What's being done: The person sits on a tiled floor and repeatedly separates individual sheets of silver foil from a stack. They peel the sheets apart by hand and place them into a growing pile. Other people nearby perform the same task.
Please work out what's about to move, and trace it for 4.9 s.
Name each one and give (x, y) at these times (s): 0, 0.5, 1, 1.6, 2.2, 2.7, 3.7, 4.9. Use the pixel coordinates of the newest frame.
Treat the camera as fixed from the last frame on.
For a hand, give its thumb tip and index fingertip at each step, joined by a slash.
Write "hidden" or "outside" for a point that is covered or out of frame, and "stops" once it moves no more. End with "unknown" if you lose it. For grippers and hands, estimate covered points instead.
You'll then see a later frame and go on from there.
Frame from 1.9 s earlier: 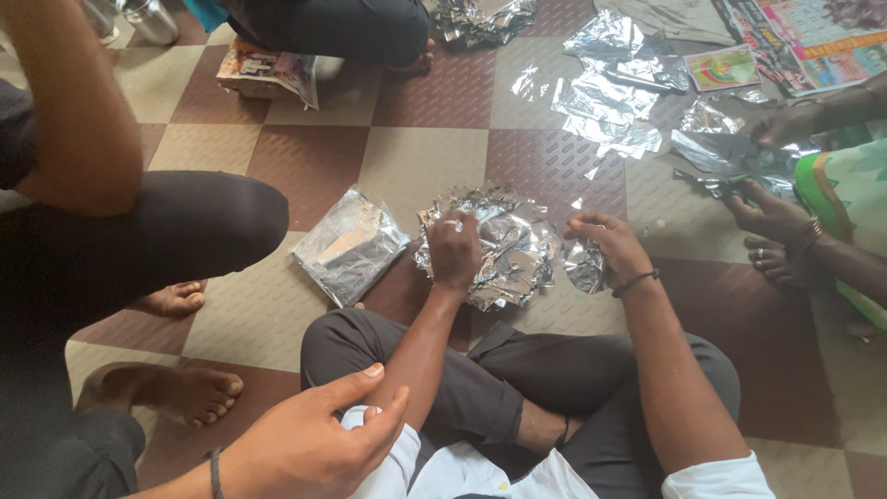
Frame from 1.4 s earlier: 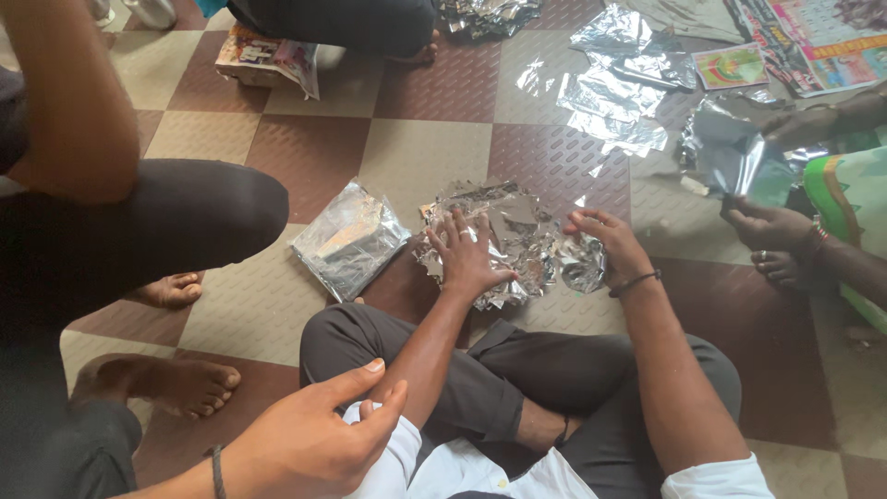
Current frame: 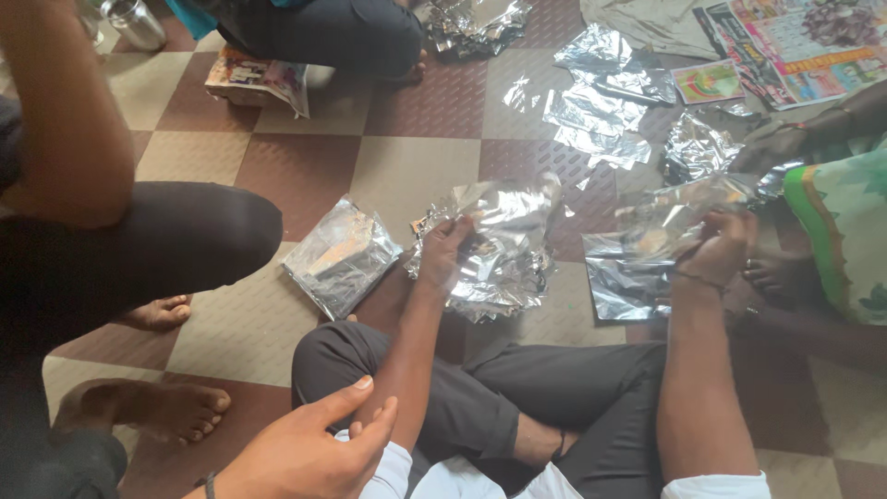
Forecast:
silver foil sheets: (679, 219) (539, 254) (536, 264) (548, 256) (534, 248) (656, 207) (623, 206) (521, 261)
left hand: (470, 216)/(476, 222) (483, 227)/(465, 247) (497, 238)/(497, 242) (483, 232)/(465, 247) (484, 234)/(463, 248) (462, 223)/(450, 216) (450, 229)/(442, 229) (484, 223)/(472, 236)
right hand: (708, 212)/(714, 204) (549, 252)/(545, 237) (535, 247)/(534, 239) (562, 244)/(566, 229) (585, 241)/(582, 222) (703, 209)/(713, 202) (665, 206)/(672, 200) (566, 235)/(562, 226)

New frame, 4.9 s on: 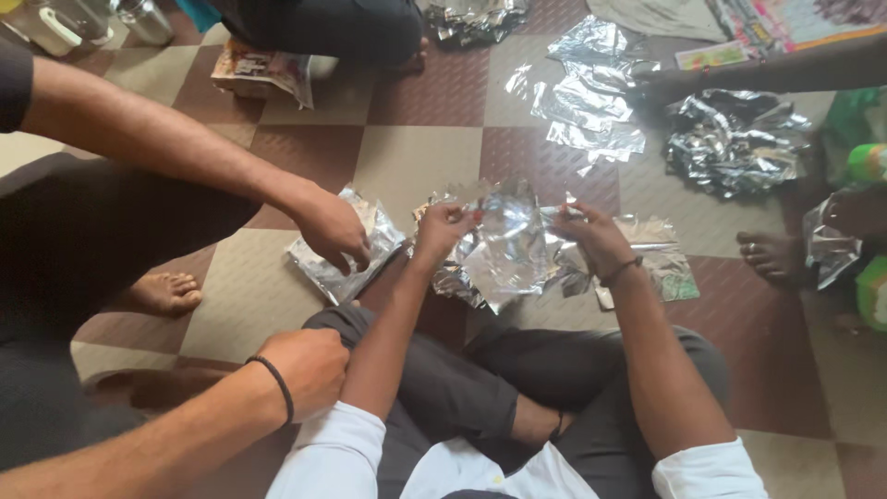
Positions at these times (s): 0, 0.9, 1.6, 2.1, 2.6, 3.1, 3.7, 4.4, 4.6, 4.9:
silver foil sheets: (513, 247) (476, 225) (458, 228) hidden hidden hidden hidden hidden hidden hidden
silver foil sheets: (649, 259) (649, 259) (649, 259) (618, 260) (596, 226) (556, 201) (568, 247) (619, 209) (606, 206) (573, 195)
left hand: (481, 211)/(469, 224) (401, 351)/(431, 345) (330, 278)/(348, 270) (375, 422)/(401, 384) (378, 351)/(408, 303) (526, 211)/(529, 235) (554, 259)/(557, 264) (361, 348)/(390, 314) (368, 362)/(403, 327) (360, 372)/(395, 344)
right hand: (561, 222)/(558, 213) (559, 202)/(558, 193) (585, 209)/(595, 198) (592, 256)/(611, 245) (610, 206)/(611, 201) (607, 201)/(598, 179) (579, 239)/(573, 231) (726, 190)/(715, 170) (673, 186)/(669, 165) (621, 187)/(618, 170)

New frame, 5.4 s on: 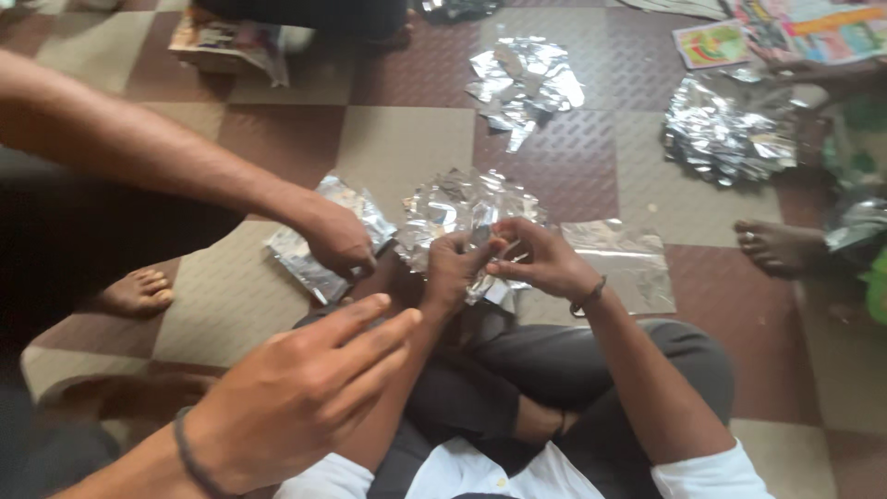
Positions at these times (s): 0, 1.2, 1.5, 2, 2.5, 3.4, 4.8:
silver foil sheets: (492, 249) (651, 204) (531, 262) (664, 206) (612, 223) (522, 253) (522, 241)
left hand: (368, 394)/(395, 346) (396, 391)/(437, 354) (398, 454)/(423, 403) (347, 460)/(361, 423) (338, 408)/(340, 376) (365, 450)/(367, 411) (515, 246)/(513, 230)
right hand: (504, 259)/(502, 238) (707, 180)/(709, 176) (549, 233)/(539, 213) (729, 181)/(727, 180) (640, 205)/(638, 184) (566, 211)/(559, 205) (553, 224)/(548, 215)

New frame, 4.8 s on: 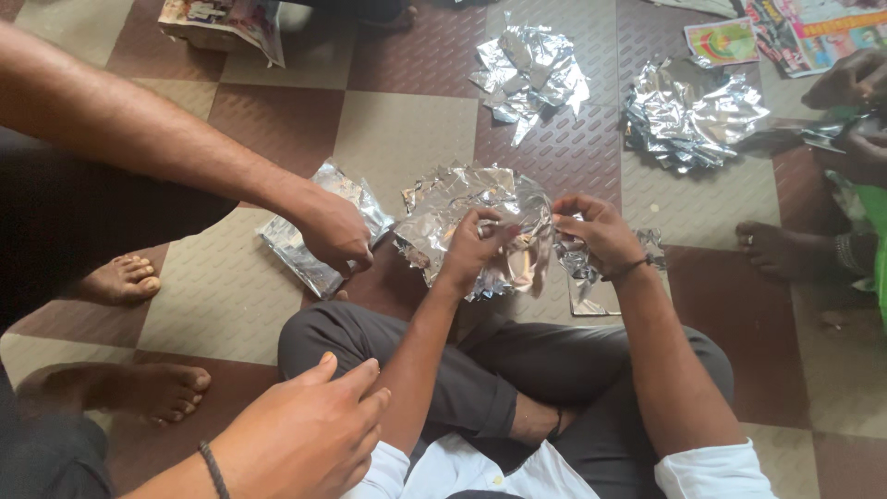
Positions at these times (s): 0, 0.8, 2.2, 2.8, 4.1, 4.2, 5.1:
silver foil sheets: (527, 238) (519, 254) (540, 250) (541, 252) (476, 227) (476, 228) hidden
silver foil sheets: (610, 281) (610, 281) (610, 281) (610, 281) (612, 278) (612, 280) (640, 216)
left hand: (521, 244)/(518, 227) (489, 224)/(491, 216) (533, 258)/(529, 229) (513, 231)/(504, 238) (482, 244)/(483, 225) (486, 243)/(484, 216) (564, 301)/(568, 288)
right hand: (555, 220)/(550, 211) (554, 225)/(550, 233) (559, 207)/(536, 205) (564, 227)/(565, 201) (567, 269)/(579, 257) (572, 264)/(579, 254) (718, 161)/(713, 158)

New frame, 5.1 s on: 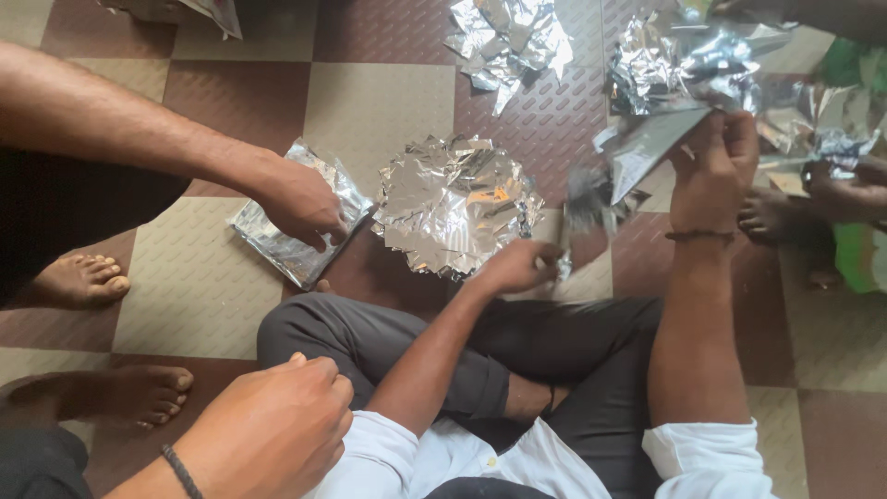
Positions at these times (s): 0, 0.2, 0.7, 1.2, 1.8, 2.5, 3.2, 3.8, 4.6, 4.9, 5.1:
silver foil sheets: (631, 173) (620, 171) (600, 153) (539, 213) (682, 126) (543, 227) (544, 225) (655, 144) (582, 204) (533, 231) (521, 232)
single silver foil sheet: hidden hidden hidden hidden hidden hidden hidden (489, 166) (469, 197) (445, 183) hidden
left hand: (554, 272)/(558, 259) (556, 269)/(552, 237) (569, 277)/(586, 240) (528, 194)/(511, 214) (520, 196)/(526, 202) (521, 194)/(527, 193) (522, 197)/(517, 209) (434, 173)/(438, 177) (462, 170)/(427, 146) (491, 201)/(496, 193) (476, 187)/(470, 194)
right hand: (711, 113)/(706, 111) (711, 116)/(698, 96) (683, 117)/(670, 111) (593, 155)/(604, 144) (703, 134)/(711, 109) (525, 226)/(523, 193) (534, 217)/(533, 181) (681, 136)/(686, 129) (625, 152)/(622, 140) (561, 179)/(553, 161) (556, 185)/(547, 172)

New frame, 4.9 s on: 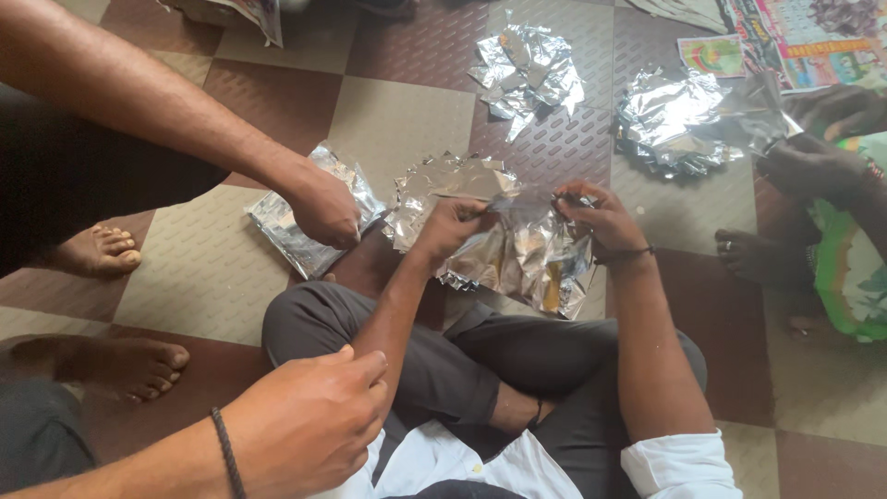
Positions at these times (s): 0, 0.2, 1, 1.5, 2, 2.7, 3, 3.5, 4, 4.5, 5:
silver foil sheets: (534, 249) (523, 250) (528, 224) (508, 233) (665, 193) (650, 200) (674, 193) (634, 201) (630, 203) (610, 209) (544, 208)
single silver foil sheet: hidden hidden hidden hidden (515, 210) (518, 210) (498, 224) (479, 219) (481, 222) (477, 218) (442, 209)
left hand: (496, 221)/(501, 215) (482, 208)/(476, 213) (485, 192)/(480, 191) (503, 203)/(484, 219) (471, 177)/(467, 193) (474, 177)/(459, 192) (473, 191)/(464, 195) (454, 182)/(436, 197) (461, 203)/(460, 178) (450, 205)/(430, 167) (498, 201)/(502, 199)
right hand: (562, 209)/(556, 191) (557, 213)/(550, 201) (560, 201)/(559, 176) (556, 186)/(561, 176) (707, 179)/(711, 177) (697, 173)/(701, 165) (714, 169)/(708, 164) (667, 166)/(667, 166) (653, 171)/(653, 172) (630, 171)/(627, 170) (581, 192)/(572, 178)

